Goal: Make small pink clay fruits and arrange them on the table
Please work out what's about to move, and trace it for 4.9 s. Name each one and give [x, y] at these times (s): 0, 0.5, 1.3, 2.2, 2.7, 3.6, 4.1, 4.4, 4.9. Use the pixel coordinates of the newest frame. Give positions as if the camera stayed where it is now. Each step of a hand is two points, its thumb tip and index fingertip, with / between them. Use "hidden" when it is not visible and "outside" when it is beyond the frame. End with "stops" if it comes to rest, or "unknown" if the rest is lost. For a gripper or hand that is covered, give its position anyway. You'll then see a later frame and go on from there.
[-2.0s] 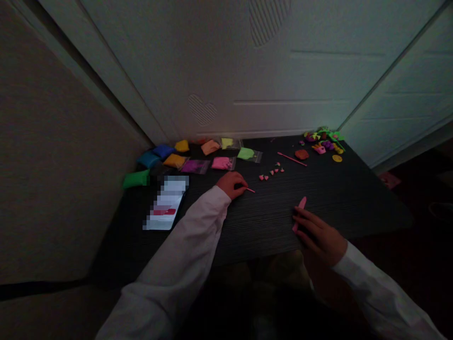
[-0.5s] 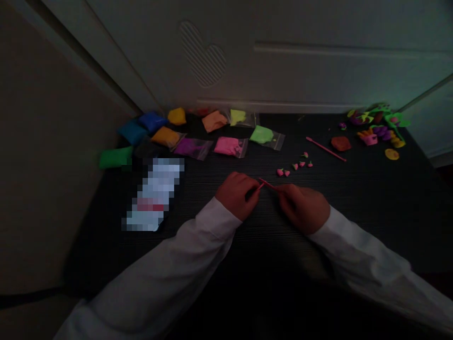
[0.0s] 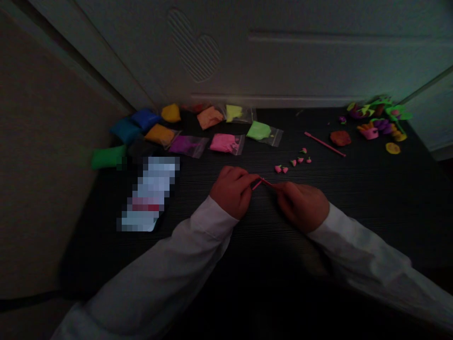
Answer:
left hand: [250, 185]/[260, 176] [249, 186]/[261, 175] [258, 191]/[255, 187] [252, 186]/[259, 181] [254, 186]/[256, 183] [255, 189]/[253, 185] [259, 192]/[256, 190] [260, 189]/[256, 183] [262, 185]/[260, 180]

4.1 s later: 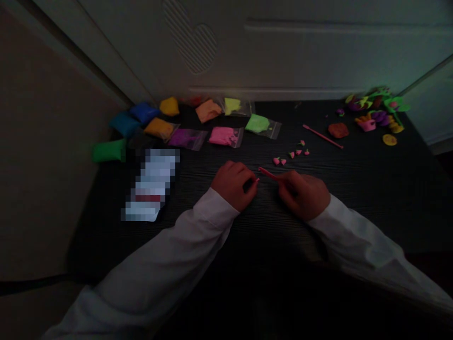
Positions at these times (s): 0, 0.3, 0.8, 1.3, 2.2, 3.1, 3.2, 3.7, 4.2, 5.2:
pink plastic clay knife: [275, 178] [274, 178] [274, 178] [277, 173] [271, 178] [272, 187] [272, 188] [270, 188] [271, 186] [280, 176]
left hand: [257, 183]/[255, 182] [259, 181]/[254, 175] [260, 177]/[259, 171] [249, 172]/[250, 166] [245, 167]/[247, 163] [247, 168]/[248, 164] [247, 168]/[248, 165] [247, 168]/[248, 165] [247, 169]/[248, 166] [256, 185]/[256, 182]
right hand: [281, 187]/[277, 180] [281, 189]/[276, 181] [281, 189]/[276, 180] [284, 182]/[281, 173] [279, 189]/[274, 181] [274, 196]/[272, 192] [273, 195]/[270, 191] [274, 196]/[271, 191] [277, 196]/[273, 190] [286, 184]/[284, 178]

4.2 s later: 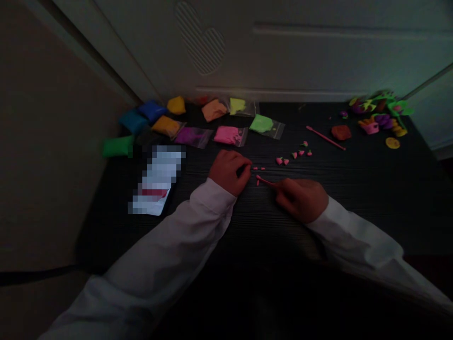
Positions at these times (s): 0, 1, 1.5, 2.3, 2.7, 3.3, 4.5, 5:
pink plastic clay knife: [274, 185] [283, 175] [334, 166] [331, 161] [341, 188] stops
tiny pink clay ball: [258, 177] [258, 177] [253, 154] [248, 160] [252, 164] [258, 168] [271, 159] [275, 166]
left hand: [251, 167]/[251, 165] [259, 183]/[258, 180] [249, 159]/[254, 150] [248, 155]/[244, 153] [250, 158]/[251, 160] [257, 166]/[260, 165] [243, 148]/[254, 157] [242, 147]/[253, 156]
right hand: [279, 194]/[276, 189] [288, 184]/[286, 178] [339, 176]/[341, 167] [320, 160]/[318, 150] [278, 164]/[274, 150] [264, 178]/[259, 162] [279, 169]/[268, 160] [276, 168]/[279, 163]

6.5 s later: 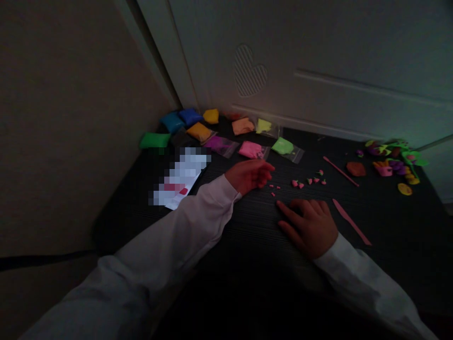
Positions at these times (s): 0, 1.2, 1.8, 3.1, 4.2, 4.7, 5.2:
tiny pink clay ball: [277, 203] [274, 207] [283, 193] [301, 202] [267, 199] stops
right hand: [283, 225]/[278, 204] [277, 214]/[275, 205] [287, 202]/[284, 189] [326, 190]/[316, 194] [268, 203]/[266, 198] [280, 198]/[274, 190] [280, 195]/[279, 192]

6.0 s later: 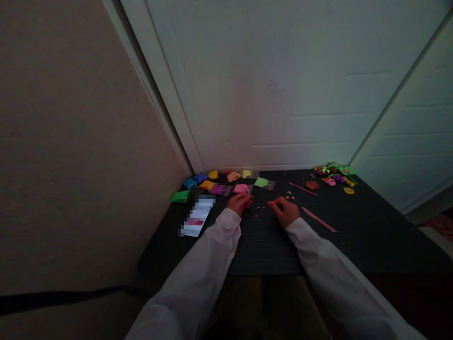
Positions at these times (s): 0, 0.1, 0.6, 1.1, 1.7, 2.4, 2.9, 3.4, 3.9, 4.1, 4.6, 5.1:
left hand: [251, 195]/[251, 197] [250, 195]/[251, 196] [238, 189]/[243, 191] [237, 188]/[244, 190] [237, 188]/[244, 189] [236, 188]/[243, 189] [235, 188]/[242, 188] [235, 190]/[241, 189] stops
right hand: [270, 202]/[273, 209] [267, 204]/[274, 211] [267, 205]/[269, 211] [267, 204]/[266, 205] [268, 204]/[267, 205] [265, 204]/[266, 208] [266, 204]/[261, 205] [265, 207]/[261, 209] [264, 209]/[263, 210] [266, 207]/[260, 206] stops

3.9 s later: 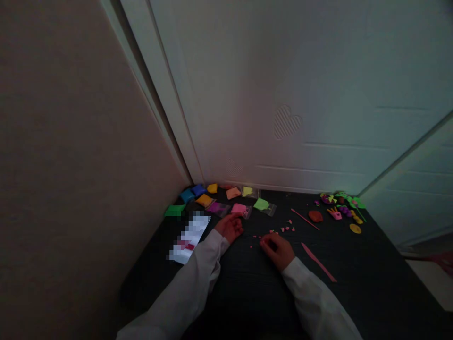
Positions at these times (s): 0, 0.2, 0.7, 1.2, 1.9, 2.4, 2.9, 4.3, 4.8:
left hand: [235, 215]/[241, 214] [236, 216]/[241, 215] [236, 217]/[241, 216] [236, 216]/[241, 216] [239, 217]/[243, 220] [240, 218]/[243, 220] [244, 222]/[244, 223] [246, 221]/[247, 220] [240, 212]/[241, 211]
right hand: [263, 243]/[261, 243] [265, 242]/[258, 238] [264, 243]/[261, 242] [265, 242]/[261, 238] [262, 243]/[262, 245] [261, 241]/[260, 243] [263, 236]/[261, 238] [268, 237]/[266, 235] [266, 239]/[265, 235]

